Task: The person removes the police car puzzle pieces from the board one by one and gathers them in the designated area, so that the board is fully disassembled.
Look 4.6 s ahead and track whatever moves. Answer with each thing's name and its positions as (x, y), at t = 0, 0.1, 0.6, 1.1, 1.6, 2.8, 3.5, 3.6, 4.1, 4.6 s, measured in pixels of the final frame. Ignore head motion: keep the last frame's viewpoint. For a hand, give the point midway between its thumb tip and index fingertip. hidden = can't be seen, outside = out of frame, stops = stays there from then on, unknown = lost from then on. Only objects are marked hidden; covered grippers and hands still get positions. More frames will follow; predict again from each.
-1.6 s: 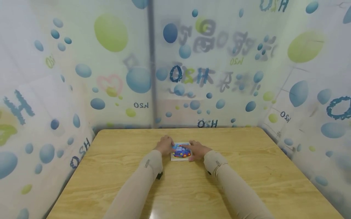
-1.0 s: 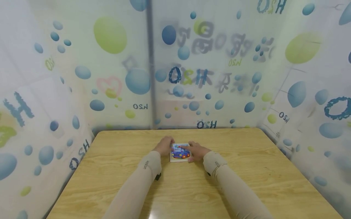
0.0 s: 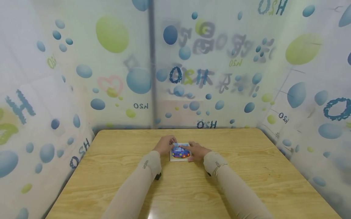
light blue corner puzzle piece: (175, 146) (174, 146) (172, 145) (169, 145) (160, 145) (146, 145) (138, 147) (138, 147) (133, 147) (131, 148)
left hand: (172, 145) (172, 145) (170, 144) (166, 143) (158, 144) (142, 143) (134, 144) (134, 144) (129, 144) (127, 145)

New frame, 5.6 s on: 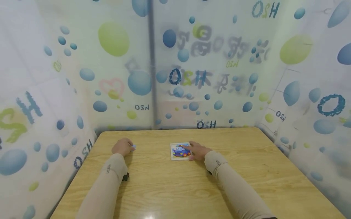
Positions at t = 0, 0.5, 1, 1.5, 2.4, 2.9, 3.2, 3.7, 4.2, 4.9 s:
left hand: (130, 147) (133, 143) (152, 144) (163, 146) (174, 147) stops

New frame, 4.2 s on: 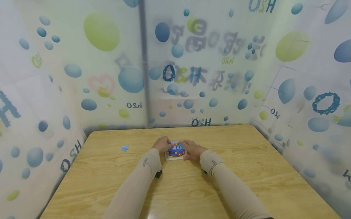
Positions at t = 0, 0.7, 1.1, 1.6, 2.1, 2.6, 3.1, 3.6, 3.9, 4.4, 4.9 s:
puzzle piece with police car siren: (175, 145) (175, 145) (173, 143) (168, 141) (160, 142) (152, 142) (145, 143) (140, 144) stops
left hand: (169, 146) (169, 145) (169, 142) (163, 140) (155, 140) (146, 141) (140, 142) (134, 143) (133, 143) stops

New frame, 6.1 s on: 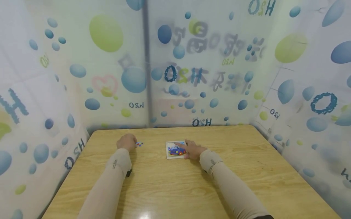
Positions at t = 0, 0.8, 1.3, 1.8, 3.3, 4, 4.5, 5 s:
left hand: (133, 145) (154, 141) (167, 143) (172, 142) (174, 141) (177, 143) (178, 143) (175, 140)

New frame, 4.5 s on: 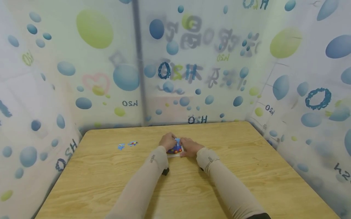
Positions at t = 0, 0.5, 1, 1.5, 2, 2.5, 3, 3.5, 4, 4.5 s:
sky blue corner puzzle piece: (178, 141) (175, 138) (172, 138) (167, 138) (161, 136) (154, 138) (149, 140) (146, 141) stops
left hand: (173, 141) (171, 138) (167, 137) (163, 137) (157, 135) (150, 136) (144, 139) (142, 139) (141, 142) (140, 137)

